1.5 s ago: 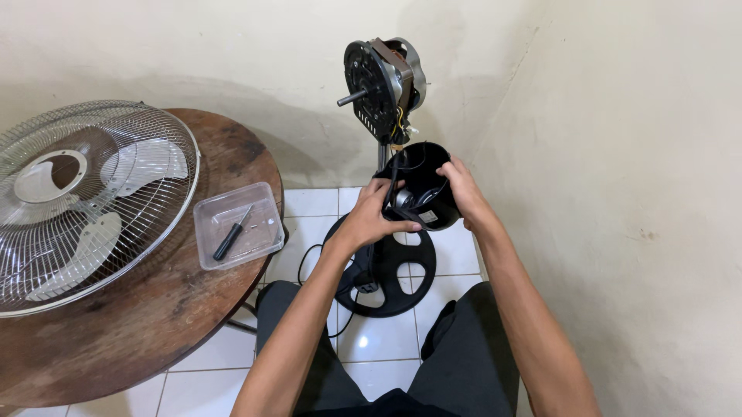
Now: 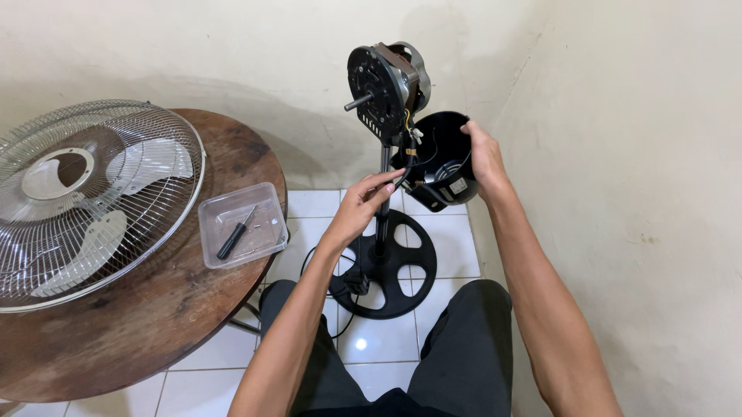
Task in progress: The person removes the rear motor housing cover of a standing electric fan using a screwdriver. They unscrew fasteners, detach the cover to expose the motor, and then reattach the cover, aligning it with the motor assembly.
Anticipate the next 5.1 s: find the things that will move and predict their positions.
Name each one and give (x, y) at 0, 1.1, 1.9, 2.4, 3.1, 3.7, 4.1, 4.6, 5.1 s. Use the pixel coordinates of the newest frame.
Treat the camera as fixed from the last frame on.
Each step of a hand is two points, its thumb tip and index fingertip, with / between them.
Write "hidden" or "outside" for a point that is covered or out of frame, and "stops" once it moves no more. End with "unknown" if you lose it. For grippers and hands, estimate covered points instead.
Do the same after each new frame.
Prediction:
black motor housing cover: (441, 160) (455, 125) (455, 121) (456, 121) (456, 131) (460, 124) (456, 133) stops
black power cord: (399, 182) (402, 185) (408, 190) (410, 191) (409, 200) (399, 184) (399, 183) (410, 194) (414, 194)
left hand: (394, 186)/(403, 171) (410, 149)/(410, 148) (405, 155)/(405, 153) (405, 155)/(405, 152) (411, 172)/(407, 151) (408, 166)/(410, 151) (412, 172)/(415, 151) (392, 174)/(392, 155) (401, 164)/(408, 152)
right hand: (468, 123)/(458, 135) (485, 87)/(479, 92) (472, 74)/(476, 76) (475, 70)/(477, 72) (495, 103)/(488, 101) (491, 96)/(490, 89) (493, 104)/(488, 103) stops

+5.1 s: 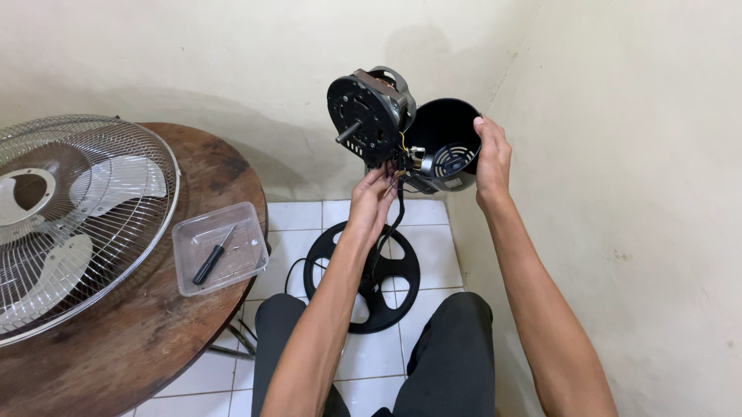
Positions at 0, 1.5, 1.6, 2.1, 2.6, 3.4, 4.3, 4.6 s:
black motor housing cover: (443, 145) (432, 120) (426, 118) (406, 120) (405, 119) (413, 107) stops
standing fan motor on its stand: (370, 115) (383, 115) (383, 117) (379, 134) (382, 137) (376, 132) (372, 138) (371, 140)
black power cord: (401, 208) (396, 201) (396, 201) (396, 201) (396, 201) (396, 201) (380, 218) (379, 218)
left hand: (387, 176)/(394, 164) (394, 105)/(361, 56) (394, 108)/(362, 58) (385, 101)/(375, 63) (383, 101)/(371, 85) (424, 148)/(419, 77) (418, 138)/(418, 76) (419, 138)/(420, 76)
right hand: (481, 121)/(474, 118) (427, 84)/(434, 76) (415, 85)/(424, 75) (405, 88)/(417, 61) (409, 98)/(427, 65) (377, 185)/(436, 93) (384, 184)/(378, 182) (382, 180)/(376, 186)

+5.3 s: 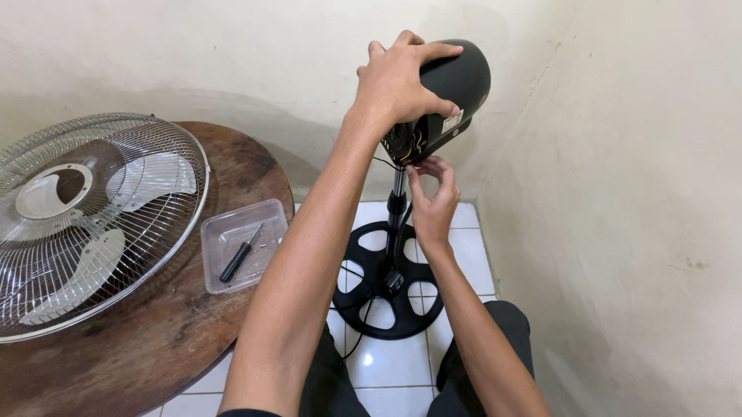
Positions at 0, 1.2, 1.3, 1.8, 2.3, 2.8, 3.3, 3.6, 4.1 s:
black motor housing cover: (450, 89) (449, 89) (449, 89) (452, 87) (450, 86) (447, 86) (434, 74) (430, 77) (424, 73)
left hand: (449, 121)/(454, 54) (447, 120)/(452, 52) (447, 120)/(452, 53) (451, 120)/(456, 51) (446, 117)/(451, 50) (451, 117)/(448, 51) (454, 83)/(435, 47) (428, 60)/(428, 47) (450, 94)/(417, 61)
right hand: (409, 168)/(430, 159) (403, 166)/(464, 122) (404, 166)/(464, 123) (408, 165)/(459, 126) (404, 165)/(457, 123) (411, 165)/(457, 122) (442, 155)/(467, 102) (413, 134)/(461, 74) (417, 120)/(447, 85)

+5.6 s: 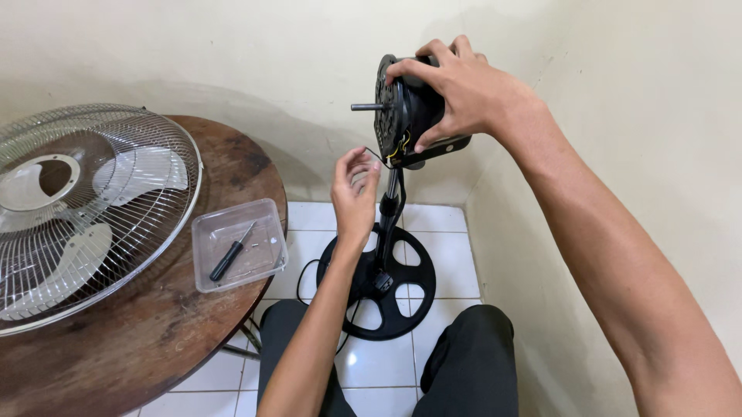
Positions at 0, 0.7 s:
left hand: (378, 165)/(365, 151) (385, 156)/(364, 133)

